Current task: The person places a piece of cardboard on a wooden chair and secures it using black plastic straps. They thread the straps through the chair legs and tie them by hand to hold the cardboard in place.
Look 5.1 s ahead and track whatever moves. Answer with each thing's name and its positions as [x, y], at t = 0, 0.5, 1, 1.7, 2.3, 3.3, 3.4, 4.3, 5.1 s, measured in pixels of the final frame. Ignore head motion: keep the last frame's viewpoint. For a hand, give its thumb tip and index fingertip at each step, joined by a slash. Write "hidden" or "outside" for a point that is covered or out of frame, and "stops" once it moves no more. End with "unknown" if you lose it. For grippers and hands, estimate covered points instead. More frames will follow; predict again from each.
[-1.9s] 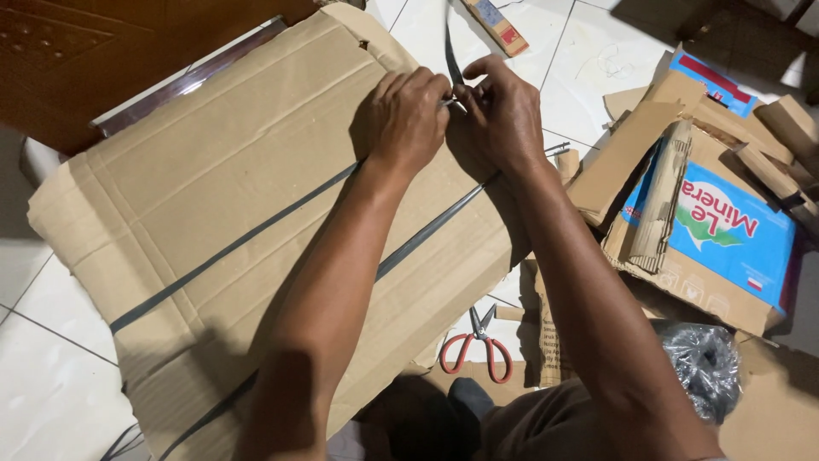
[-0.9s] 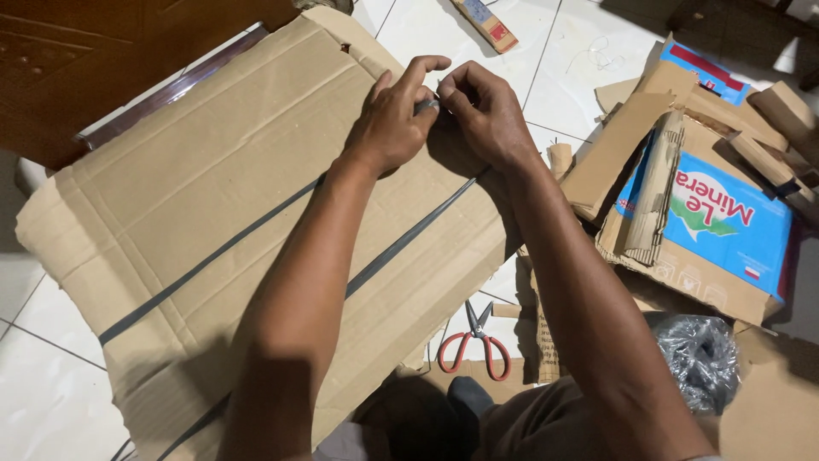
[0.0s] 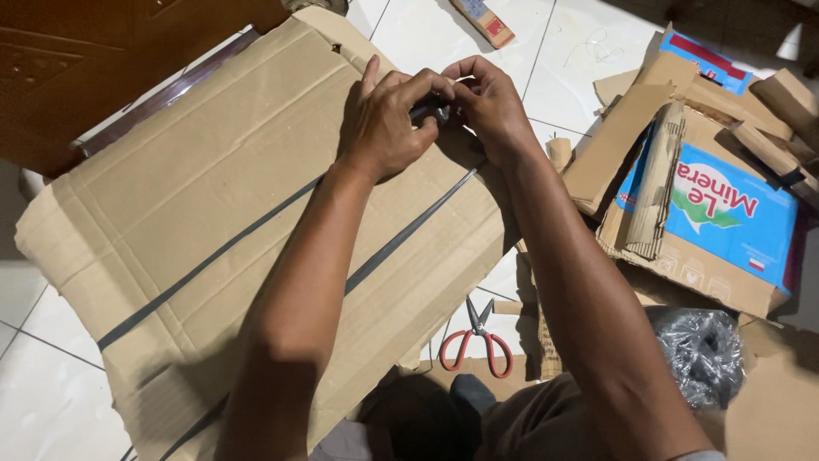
left hand: [425, 114]/[445, 92] [432, 110]/[445, 102] [421, 67]/[424, 84] [425, 53]/[435, 72] [426, 59]/[441, 72] [425, 64]/[437, 84] [425, 66]/[436, 87] [417, 71]/[430, 95] [427, 78]/[432, 103]
right hand: [447, 83]/[444, 82] [445, 85]/[447, 87] [443, 82]/[446, 88] [441, 78]/[443, 68] [441, 95]/[437, 91] [454, 104]/[455, 105] [454, 99]/[455, 106] [462, 80]/[468, 93] [461, 51]/[440, 66]

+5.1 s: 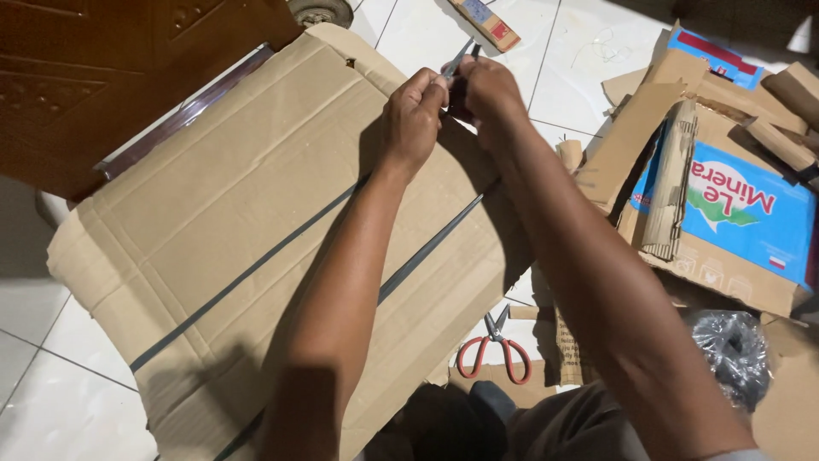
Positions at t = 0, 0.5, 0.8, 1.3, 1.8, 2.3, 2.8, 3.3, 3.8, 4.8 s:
left hand: [437, 84]/[443, 109] [426, 87]/[438, 103] [432, 95]/[442, 112] [427, 94]/[440, 113] [430, 97]/[442, 118] [406, 50]/[423, 59] [428, 120]/[445, 102] [428, 108]/[427, 115] [428, 109]/[434, 111] [428, 107]/[437, 108]
right hand: [470, 57]/[449, 72] [458, 67]/[445, 71] [453, 59]/[437, 78] [451, 102]/[453, 107] [448, 115]/[439, 116] [432, 120]/[432, 122] [440, 107]/[439, 117] [446, 102]/[448, 108] [447, 99]/[441, 97] [443, 105]/[440, 118]

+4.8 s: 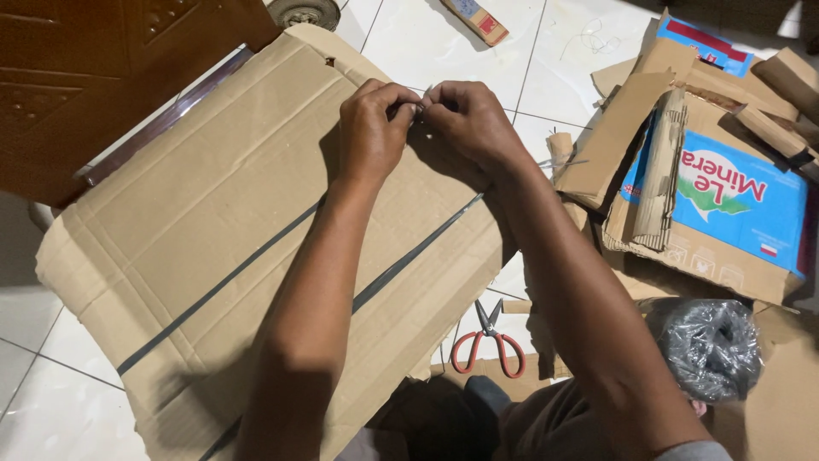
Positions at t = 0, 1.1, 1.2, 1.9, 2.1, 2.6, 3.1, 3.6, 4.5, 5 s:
long black plastic strap: [267, 246] [266, 244] [268, 242] [264, 242] [261, 242] [257, 241] [263, 244] [262, 250] [263, 239] [253, 230]
left hand: [410, 111]/[418, 111] [399, 106]/[399, 104] [400, 103]/[400, 98] [405, 99]/[403, 98] [412, 99]/[410, 98] [410, 106]/[404, 114] [415, 110]/[412, 116] [405, 124]/[396, 123] [423, 104]/[430, 92] [477, 196]/[489, 190]
right hand: [423, 108]/[421, 121] [435, 108]/[433, 117] [438, 107]/[438, 119] [458, 115]/[453, 125] [453, 105]/[456, 116] [466, 81]/[451, 90] [471, 78]/[455, 89] [549, 203]/[553, 201] [468, 338]/[472, 341] [494, 377]/[497, 376]

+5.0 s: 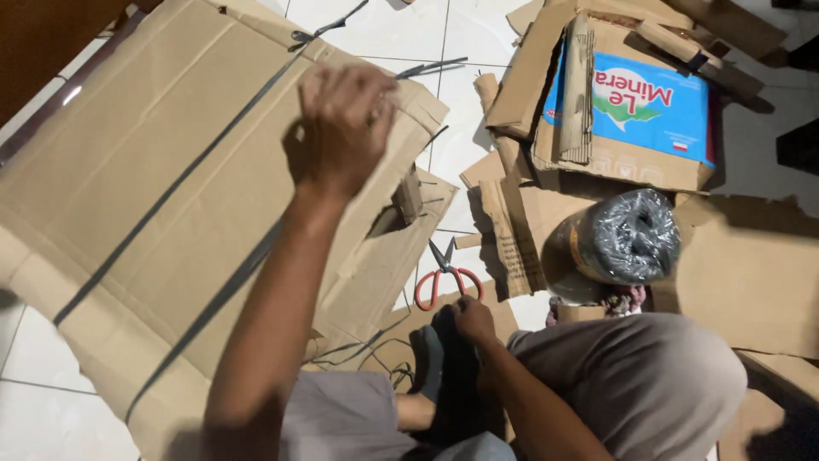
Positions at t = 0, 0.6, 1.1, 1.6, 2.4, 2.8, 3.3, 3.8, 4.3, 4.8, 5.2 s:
cardboard-wrapped wooden chair: [205, 199] [205, 199] [218, 209] [219, 210] [203, 200] [219, 201] [242, 219] stops
long black plastic strap: [189, 170] [189, 170] [189, 170] [156, 176] [139, 150] [150, 159] [196, 170] [171, 159] stops
short black plastic strap piece: hidden hidden hidden hidden hidden hidden hidden [340, 367] [323, 364] [328, 388] [307, 420]
left hand: [380, 97]/[389, 88] [443, 337]/[445, 333] [324, 377]/[275, 380] [263, 349]/[236, 364] [197, 351]/[170, 349] [200, 360]/[171, 357] [205, 356]/[181, 352] [299, 357]/[284, 350] [317, 385]/[309, 374] [314, 421]/[308, 406] [280, 427]/[267, 421]
right hand: [454, 307]/[457, 307] [472, 318]/[473, 316] [451, 285]/[450, 284] [388, 173]/[416, 127] [372, 176]/[379, 140] [387, 198]/[398, 163] [412, 243]/[425, 208] [410, 289]/[418, 277] [347, 360]/[342, 349] [341, 382]/[340, 372] [372, 377]/[377, 357]

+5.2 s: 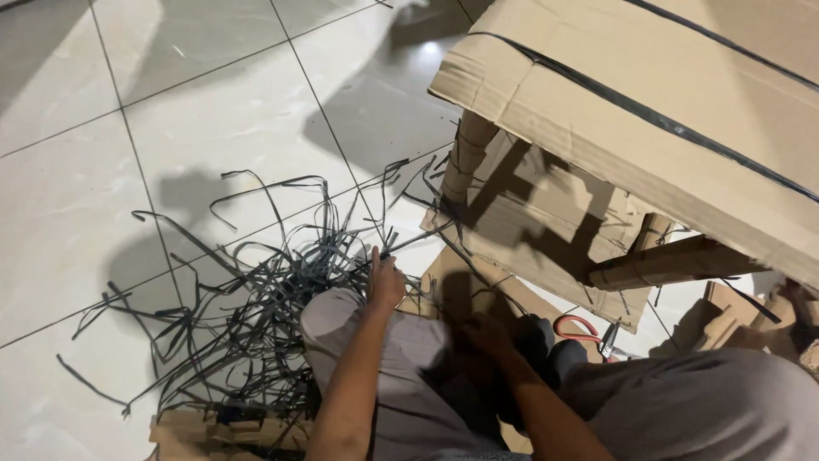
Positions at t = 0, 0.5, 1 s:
short black plastic strap piece: [412, 289] [415, 293] [446, 274]
left hand: [399, 270]/[395, 256] [389, 270]/[385, 262] [430, 275]/[434, 267]
right hand: [460, 324]/[472, 319] [475, 323]/[481, 319] [456, 272]/[462, 266]

